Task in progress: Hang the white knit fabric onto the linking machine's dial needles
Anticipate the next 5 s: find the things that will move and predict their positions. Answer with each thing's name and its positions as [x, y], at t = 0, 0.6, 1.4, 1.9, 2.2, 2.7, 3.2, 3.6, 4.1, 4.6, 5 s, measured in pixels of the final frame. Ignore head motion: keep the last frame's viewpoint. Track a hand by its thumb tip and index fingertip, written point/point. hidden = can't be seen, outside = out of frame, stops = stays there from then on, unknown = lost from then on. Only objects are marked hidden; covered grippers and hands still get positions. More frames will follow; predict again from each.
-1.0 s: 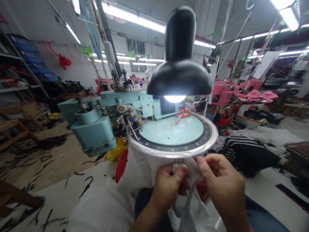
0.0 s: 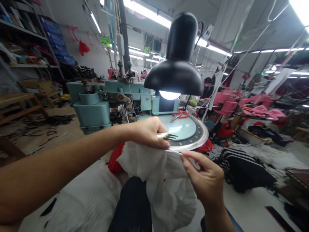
white knit fabric: [159, 177] [164, 176] [178, 170] [180, 176] [184, 172] [187, 173] [187, 171] [195, 167] [191, 166] [172, 185] [146, 175]
white-handled three-pronged tool: [166, 136] [178, 136] [180, 133] [183, 136] [184, 134] [186, 132] [191, 131] [191, 133] [193, 132] [191, 132] [119, 156]
left hand: [169, 149]/[161, 145] [176, 148]/[173, 147] [182, 147]/[177, 145] [184, 146]/[179, 144] [191, 154]/[180, 144] [189, 144]/[184, 142] [191, 142]/[188, 141] [201, 148]/[190, 141] [197, 141]/[190, 139] [200, 146]/[181, 135] [121, 157]/[128, 161]
right hand: [183, 159]/[181, 156] [191, 178]/[195, 186] [199, 154]/[197, 153] [203, 163]/[203, 167] [206, 164]/[199, 161] [204, 149]/[203, 149] [209, 154]/[209, 155] [206, 151]/[203, 149] [208, 141]/[207, 141] [152, 172]/[152, 174] [153, 185]/[154, 182]

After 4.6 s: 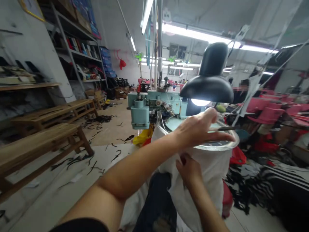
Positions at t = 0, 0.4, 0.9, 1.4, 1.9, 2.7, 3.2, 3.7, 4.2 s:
white knit fabric: [198, 177] [177, 161] [171, 157] [167, 156] [168, 156] [169, 156] [167, 157] [177, 165] [175, 159]
white-handled three-pronged tool: [220, 130] [156, 145] [161, 136] [162, 136] [166, 138] [159, 134] [164, 138] [167, 139] [169, 144]
left hand: [228, 140]/[209, 132] [159, 144]/[162, 150] [161, 136]/[163, 145] [163, 137]/[164, 148] [168, 138]/[169, 150] [160, 134]/[162, 144] [164, 137]/[166, 148] [171, 138]/[173, 148] [172, 142]/[175, 152]
right hand: [179, 163]/[179, 164] [183, 169]/[183, 168] [164, 142]/[164, 137] [168, 139]/[168, 145] [172, 141]/[171, 144] [164, 142]/[164, 141] [170, 139]/[170, 145] [207, 179]/[208, 187] [181, 148]/[179, 145]

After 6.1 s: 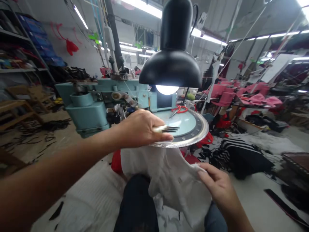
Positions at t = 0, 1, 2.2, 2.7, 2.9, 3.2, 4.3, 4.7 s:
white knit fabric: [167, 175] [172, 169] [177, 167] [181, 166] [182, 166] [188, 166] [190, 164] [192, 162]
white-handled three-pronged tool: hidden [176, 131] [177, 128] [183, 128] [184, 129] [185, 127] [188, 129] [191, 128]
right hand: [194, 171]/[189, 170] [188, 151]/[187, 152] [195, 150]/[194, 150] [194, 145]/[197, 147] [204, 149]/[204, 147] [216, 151]/[211, 152] [204, 144]/[203, 145] [206, 140]/[204, 141]

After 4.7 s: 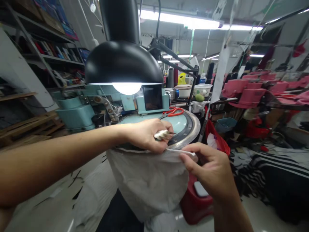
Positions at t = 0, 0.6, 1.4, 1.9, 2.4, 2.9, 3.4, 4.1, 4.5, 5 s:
white knit fabric: [150, 180] [155, 177] [157, 173] [143, 182] [107, 186] [92, 177] [96, 176] [97, 174] [102, 181] [95, 175]
white-handled three-pronged tool: [163, 135] [169, 134] [176, 131] [155, 111] [94, 171] [100, 152] [104, 153] [103, 150] [105, 149] [107, 148]
left hand: [164, 147]/[161, 148] [173, 145]/[165, 144] [182, 140]/[171, 138] [154, 124]/[145, 125] [92, 168]/[106, 174] [94, 152]/[110, 160] [100, 152]/[112, 163] [99, 150]/[107, 162] [101, 148]/[112, 160] [102, 149]/[113, 161]
right hand: [183, 153]/[182, 154] [187, 149]/[184, 152] [186, 142]/[184, 153] [132, 184]/[133, 180] [116, 194]/[112, 187] [96, 162]/[98, 161] [102, 161]/[104, 160] [95, 158]/[95, 156] [113, 179]/[118, 181] [95, 160]/[93, 161]

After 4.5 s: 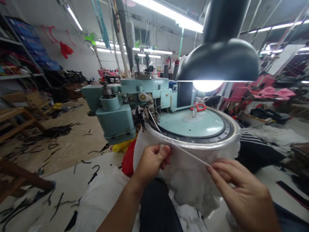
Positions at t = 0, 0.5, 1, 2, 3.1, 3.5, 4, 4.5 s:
white knit fabric: [188, 174] [183, 170] [181, 167] [181, 169] [184, 174] [190, 175] [192, 173] [193, 169]
white-handled three-pronged tool: [165, 146] [167, 145] [168, 147] [165, 159] [173, 155] [176, 158] [183, 160] [187, 160]
left hand: [170, 144]/[171, 156] [170, 145]/[173, 157] [165, 143]/[171, 142] [164, 147]/[171, 142] [173, 146]/[176, 140] [174, 147]/[178, 143] [178, 148]/[182, 142] [186, 150]/[189, 143]
right hand: [207, 167]/[207, 169] [185, 154]/[180, 157] [180, 158]/[179, 164] [184, 152]/[179, 152] [196, 158]/[196, 162] [193, 167]/[187, 161] [197, 154]/[191, 155] [202, 155]/[199, 154]

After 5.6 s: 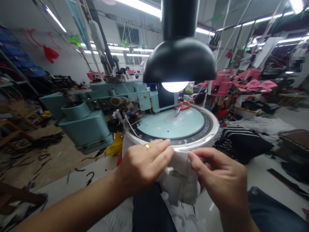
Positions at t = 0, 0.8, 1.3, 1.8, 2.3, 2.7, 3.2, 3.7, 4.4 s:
white knit fabric: [174, 173] [175, 175] [175, 182] [173, 180] [174, 181] [173, 180] [176, 177] [173, 180] [174, 177]
white-handled three-pronged tool: [172, 171] [178, 165] [175, 170] [180, 168] [172, 167] [175, 174] [176, 166] [179, 172] [184, 169]
left hand: [172, 157]/[174, 151] [177, 154]/[178, 153] [174, 155]/[175, 153] [176, 154]/[176, 152] [171, 157]/[170, 152] [174, 157]/[175, 152] [175, 155]/[176, 150] [180, 156]/[179, 154] [181, 156]/[182, 152]
right hand: [190, 155]/[190, 156] [191, 163]/[190, 160] [187, 160]/[182, 159] [195, 161]/[196, 163] [185, 156]/[184, 157] [190, 154]/[190, 156] [193, 153]/[191, 154] [188, 154]/[187, 156] [194, 153]/[191, 153]

